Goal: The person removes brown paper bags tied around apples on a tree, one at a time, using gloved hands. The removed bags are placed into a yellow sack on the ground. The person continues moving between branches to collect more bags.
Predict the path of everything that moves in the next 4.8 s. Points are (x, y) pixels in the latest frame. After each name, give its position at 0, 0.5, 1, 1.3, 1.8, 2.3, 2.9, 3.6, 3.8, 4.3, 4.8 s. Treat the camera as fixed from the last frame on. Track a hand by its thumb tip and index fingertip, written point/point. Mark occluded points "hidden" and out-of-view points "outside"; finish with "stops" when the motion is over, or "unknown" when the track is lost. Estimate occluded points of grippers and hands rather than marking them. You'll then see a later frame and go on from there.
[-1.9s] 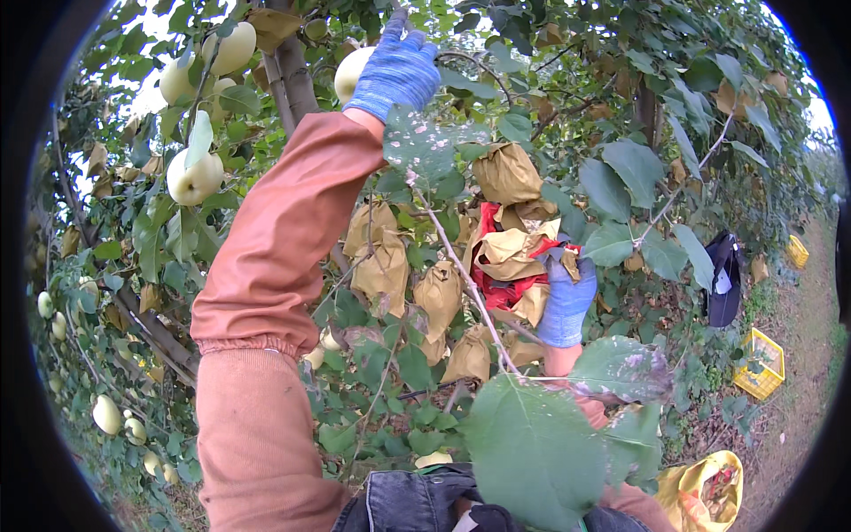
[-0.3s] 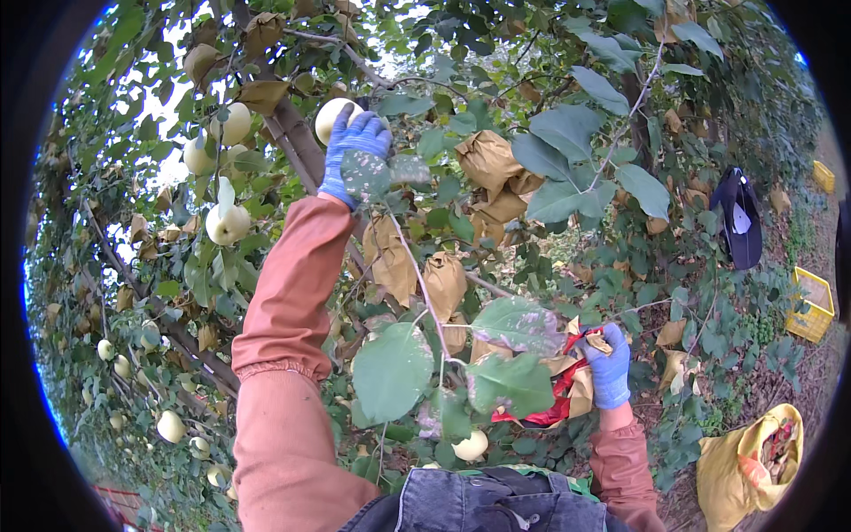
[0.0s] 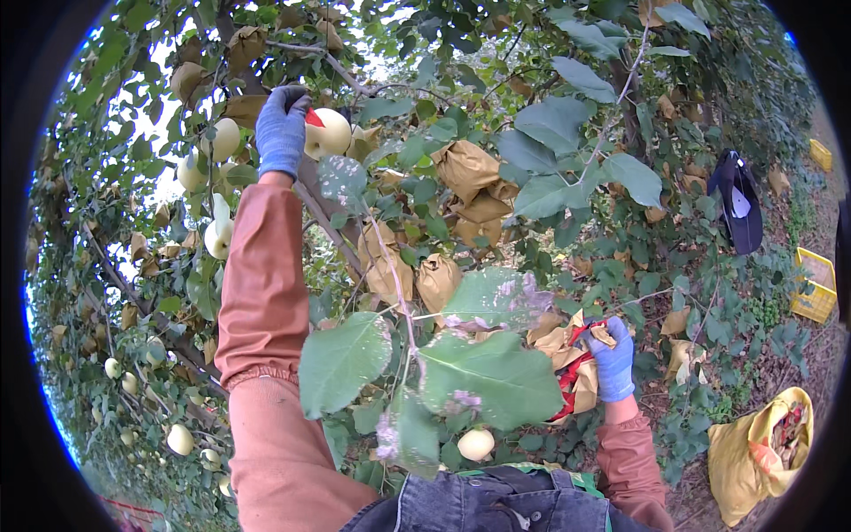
bunch of crumpled brown and red paper bags: (565, 366) (559, 374) (553, 400) (587, 364) (524, 425) (581, 402) (577, 470) (745, 482) (801, 408) (786, 405) hidden
left hand: (308, 98)/(305, 95) (351, 110)/(331, 101) (379, 103)/(380, 90) (400, 49)/(393, 47) (439, 390)/(448, 384) (590, 436)/(585, 374) (602, 458)/(616, 446) (572, 470)/(578, 466) (555, 478)/(563, 472) (568, 454)/(577, 445) (413, 339)/(423, 322)
right hand: (586, 337)/(595, 336) (587, 341)/(597, 345) (579, 334)/(587, 334) (604, 334)/(611, 336) (512, 415)/(505, 390) (598, 363)/(601, 360) (597, 473)/(607, 430) (718, 501)/(718, 506) unknown

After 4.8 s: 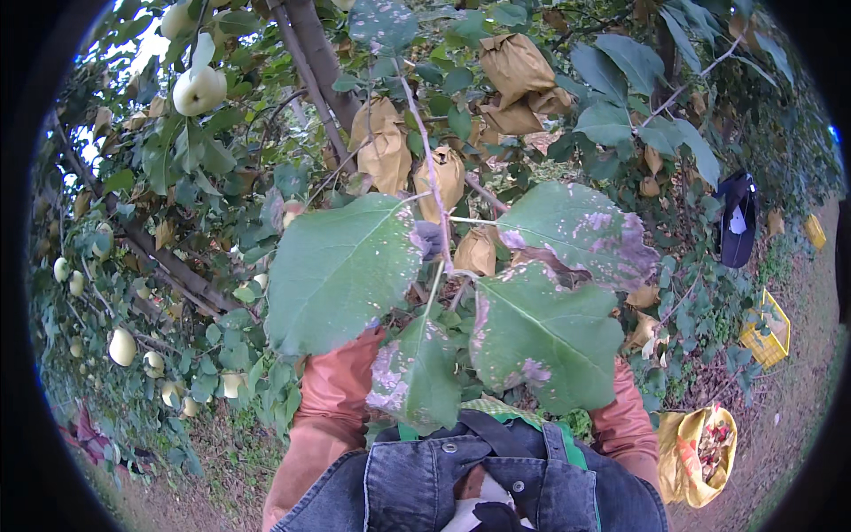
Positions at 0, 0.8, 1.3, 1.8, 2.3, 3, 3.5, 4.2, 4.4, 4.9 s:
brown paper bag with red lining: (376, 124) (381, 134) (383, 127) (376, 128) (335, 170) (331, 177) (323, 185) (318, 175) (328, 203) (335, 281)
brown paper bag with red lining: (386, 160) (386, 160) (386, 160) (386, 160) (386, 160) (403, 170) (385, 175) (400, 155) (403, 198) (431, 134)
left hand: (402, 243)/(415, 224) (381, 102)/(386, 94) (374, 99)/(377, 91) (362, 104)/(363, 103) (304, 152)/(301, 153) (409, 145)/(387, 136) (398, 144)/(381, 133) (389, 180)/(384, 173) (390, 237)/(392, 232) (339, 298)/(332, 287)
right hand: (528, 325)/(521, 307) (394, 108)/(399, 107) (401, 106)/(404, 104) (409, 115)/(410, 108) (465, 110)/(465, 106) (423, 130)/(395, 114) (407, 136)/(396, 124) (414, 115)/(408, 109) (425, 113)/(425, 107) (457, 112)/(447, 104)

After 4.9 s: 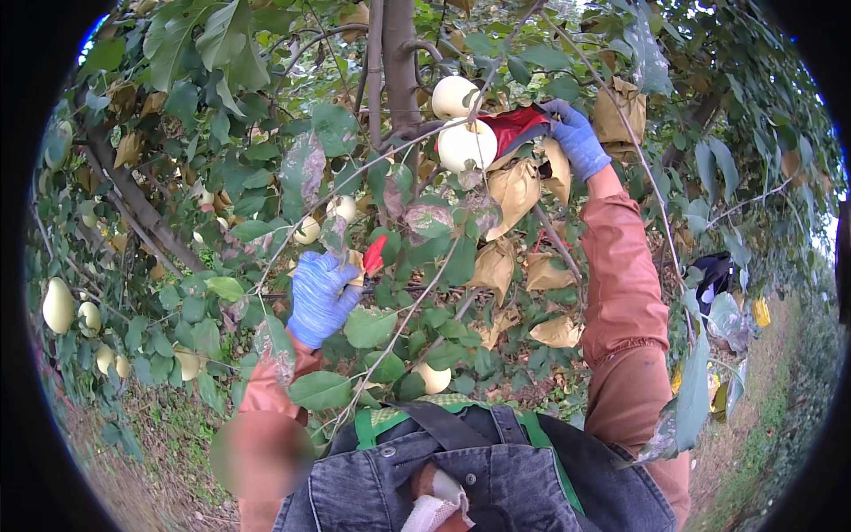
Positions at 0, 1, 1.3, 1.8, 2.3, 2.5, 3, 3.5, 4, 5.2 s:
brown paper bag with red lining: (359, 263) (341, 307) hidden hidden hidden hidden hidden hidden hidden hidden
brown paper bag with red lining: (512, 133) (577, 189) (564, 266) (533, 378) (542, 359) (552, 353) (651, 311) hidden hidden hidden
brown paper bag with red lining: (618, 113) (618, 113) (618, 113) (618, 113) (618, 113) (618, 113) (618, 113) (618, 113) (599, 110) (599, 151)
left hand: (359, 284)/(357, 271) (359, 352)/(336, 359) (501, 385)/(523, 345) (572, 340)/(566, 306) (549, 391)/(543, 350) (538, 370)/(533, 352) (580, 311)/(572, 298) (559, 77)/(556, 56) (578, 79)/(577, 71) (559, 129)/(550, 123)
right hand: (540, 122)/(533, 109) (627, 195)/(628, 183) (547, 338)/(543, 314) (552, 369)/(567, 324) (559, 341)/(577, 324) (561, 345)/(569, 315) (663, 286)/(669, 273) (634, 203)/(626, 177) (612, 89)/(609, 80) (628, 187)/(625, 169)

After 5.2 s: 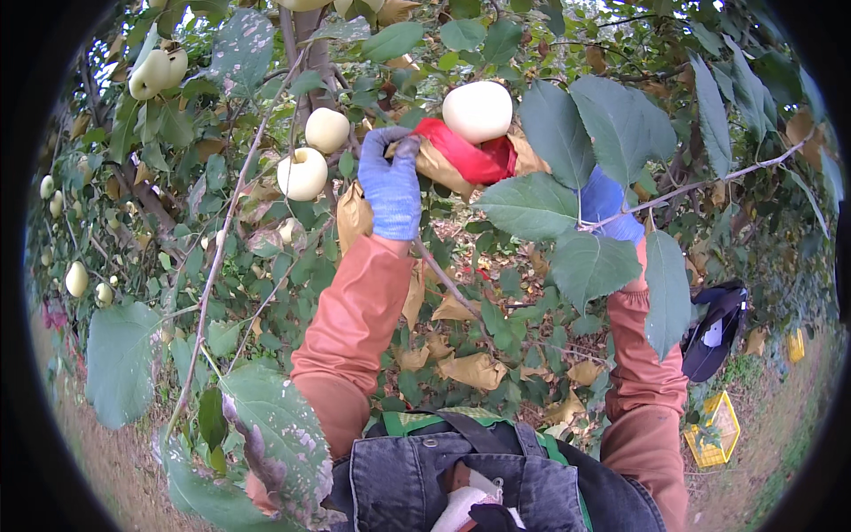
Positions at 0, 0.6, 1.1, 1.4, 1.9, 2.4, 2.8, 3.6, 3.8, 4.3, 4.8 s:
brown paper bag with red lining: (468, 157) (441, 308) (415, 240) (415, 234) (419, 232) (461, 324) (443, 367) (498, 260) (490, 248) (489, 249) (528, 283)
brown paper bag with red lining: (354, 217) (354, 217) (354, 231) (354, 228) (367, 203) (386, 303) (412, 306) hidden hidden hidden hidden
brown paper bag with red lining: (456, 162) (456, 162) (456, 162) (456, 162) (456, 162) (456, 162) (456, 162) (460, 159) (455, 161) (456, 171) (471, 206)
left hand: (403, 143)/(393, 139) (372, 250)/(353, 226) (358, 208)/(352, 187) (350, 206)/(343, 193) (326, 245)/(320, 233) (369, 332)/(367, 319) (399, 281)/(370, 249) (442, 153)/(442, 136) (452, 164)/(451, 147) (448, 168)/(441, 156) (431, 210)/(436, 202)
right hand: (541, 197)/(537, 174) (445, 278)/(449, 259) (372, 193)/(368, 182) (367, 192)/(361, 180) (389, 176)/(392, 168) (416, 289)/(409, 277) (418, 319)/(421, 302) (469, 190)/(476, 159) (466, 173)/(472, 149) (477, 170)/(482, 162) (517, 231)/(523, 216)

